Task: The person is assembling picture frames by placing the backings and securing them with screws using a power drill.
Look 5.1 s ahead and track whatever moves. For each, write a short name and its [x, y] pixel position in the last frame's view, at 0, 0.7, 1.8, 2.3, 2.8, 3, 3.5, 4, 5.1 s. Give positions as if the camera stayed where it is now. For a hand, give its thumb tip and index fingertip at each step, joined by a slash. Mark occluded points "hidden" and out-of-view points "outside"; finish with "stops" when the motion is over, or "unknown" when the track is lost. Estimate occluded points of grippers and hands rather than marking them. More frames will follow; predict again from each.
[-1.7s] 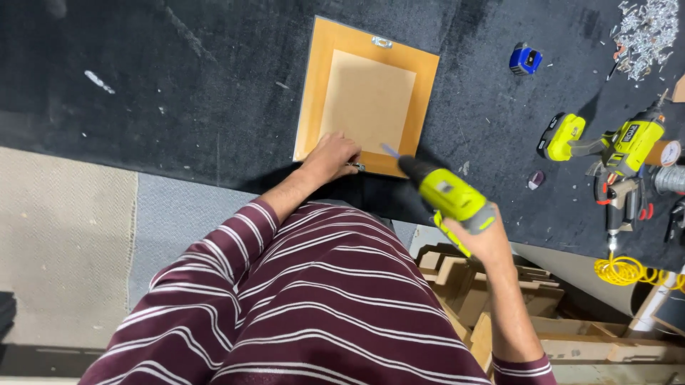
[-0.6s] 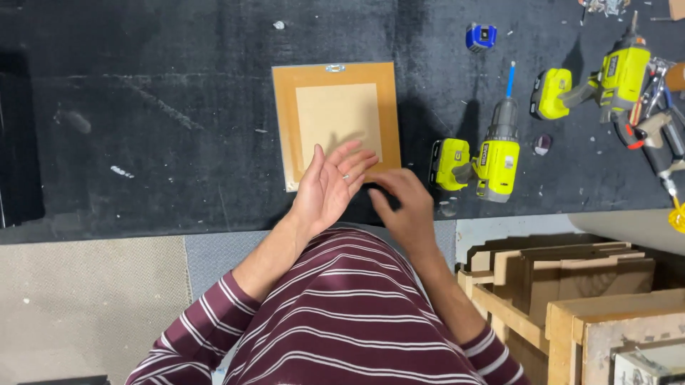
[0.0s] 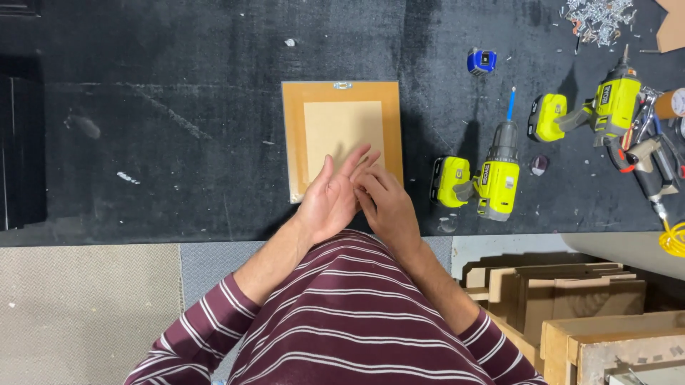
small silver screw: [348, 178] [362, 178] [360, 183] [362, 186] [362, 186] [361, 186] [362, 186] [360, 187] [361, 192]
left hand: [327, 157]/[369, 145] [361, 180]/[367, 171] [360, 182]/[364, 178] [362, 185]/[363, 182] [362, 186]/[363, 183] [361, 187]/[361, 184] [360, 187]/[361, 186] [359, 187]/[361, 184] [362, 193]/[363, 187]
right hand: [355, 188]/[354, 188] [368, 178]/[365, 171] [367, 185]/[362, 178] [367, 186]/[364, 184] [368, 186]/[365, 187] [368, 185]/[365, 187] [367, 187]/[364, 187] stops

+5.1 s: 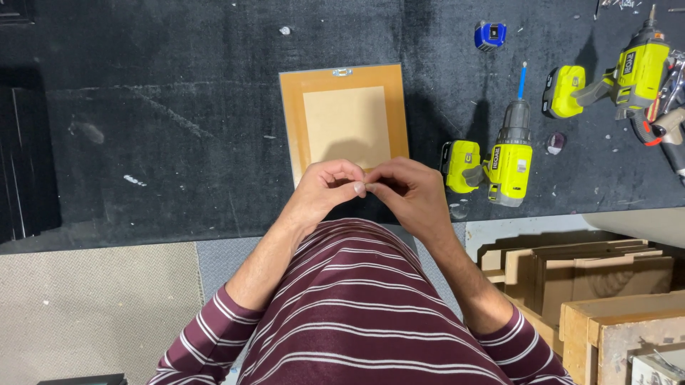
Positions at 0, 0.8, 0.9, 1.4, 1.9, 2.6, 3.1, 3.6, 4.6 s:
lime green power drill with blue bit: [508, 167] [508, 167] [508, 167] [508, 167] [508, 167] [508, 167] [508, 167] [494, 187] [471, 219]
small silver screw: [364, 185] [363, 186] [364, 186] [363, 187] [367, 191] [369, 207] [333, 190] [327, 186] [329, 180]
left hand: [365, 186]/[366, 180] [365, 188]/[367, 182] [364, 188]/[367, 181] [366, 190]/[368, 182] [369, 189]/[370, 187] [368, 202]/[371, 201] [331, 183]/[335, 195] [331, 187]/[328, 183] [330, 184]/[331, 177]
right hand: [367, 184]/[365, 180] [370, 186]/[364, 182] [371, 187]/[365, 182] [368, 187]/[364, 181] [368, 193]/[375, 183] [372, 207]/[384, 192] [451, 180]/[484, 180] [470, 186]/[465, 179] [458, 223]/[454, 213]

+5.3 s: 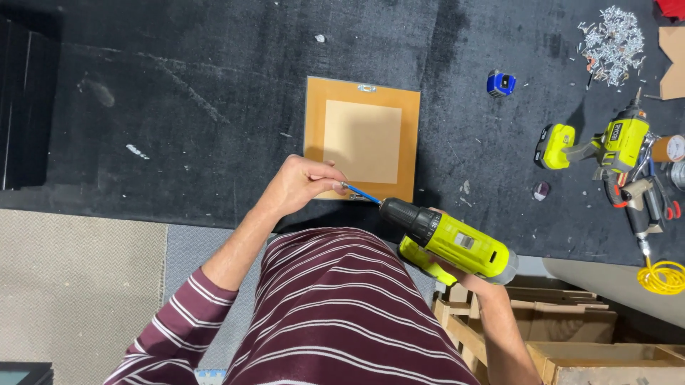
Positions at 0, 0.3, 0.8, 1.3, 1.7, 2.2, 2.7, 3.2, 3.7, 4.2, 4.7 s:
lime green power drill with blue bit: [459, 243] [460, 242] [447, 232] [398, 207] [385, 209] [378, 213] [375, 213] [365, 215] [357, 218] [358, 225] [390, 220]
left hand: [344, 186]/[350, 182] [345, 183]/[354, 178] [346, 182]/[355, 175] [348, 193]/[359, 193] [344, 193]/[361, 192] [345, 192]/[361, 191] [348, 189]/[362, 191] [340, 182]/[362, 180] [307, 186]/[306, 163] stops
right hand: [443, 243]/[442, 231] [439, 247]/[440, 234] [429, 250]/[433, 236] [403, 229]/[416, 216] [397, 229]/[411, 215] [386, 229]/[403, 218] [389, 227]/[404, 216] [392, 231]/[403, 222] [405, 222]/[397, 218] [412, 233]/[389, 206] [426, 226]/[407, 198]

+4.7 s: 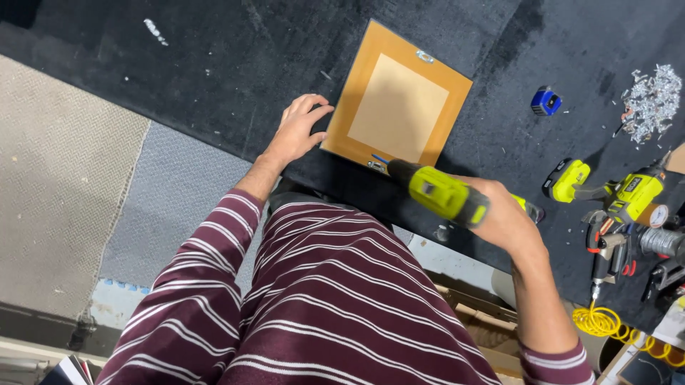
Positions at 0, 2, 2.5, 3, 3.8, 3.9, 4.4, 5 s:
lime green power drill with blue bit: [440, 194] outside hidden hidden hidden hidden hidden hidden
black picture frame with brown backing: [398, 106] [395, 175] [435, 180] [294, 226] outside outside outside outside
left hand: [326, 137]/[333, 111] [375, 209]/[378, 192] [388, 212]/[373, 208] [137, 333]/[129, 278] outside outside outside outside
right hand: [450, 212]/[439, 179] outside unknown

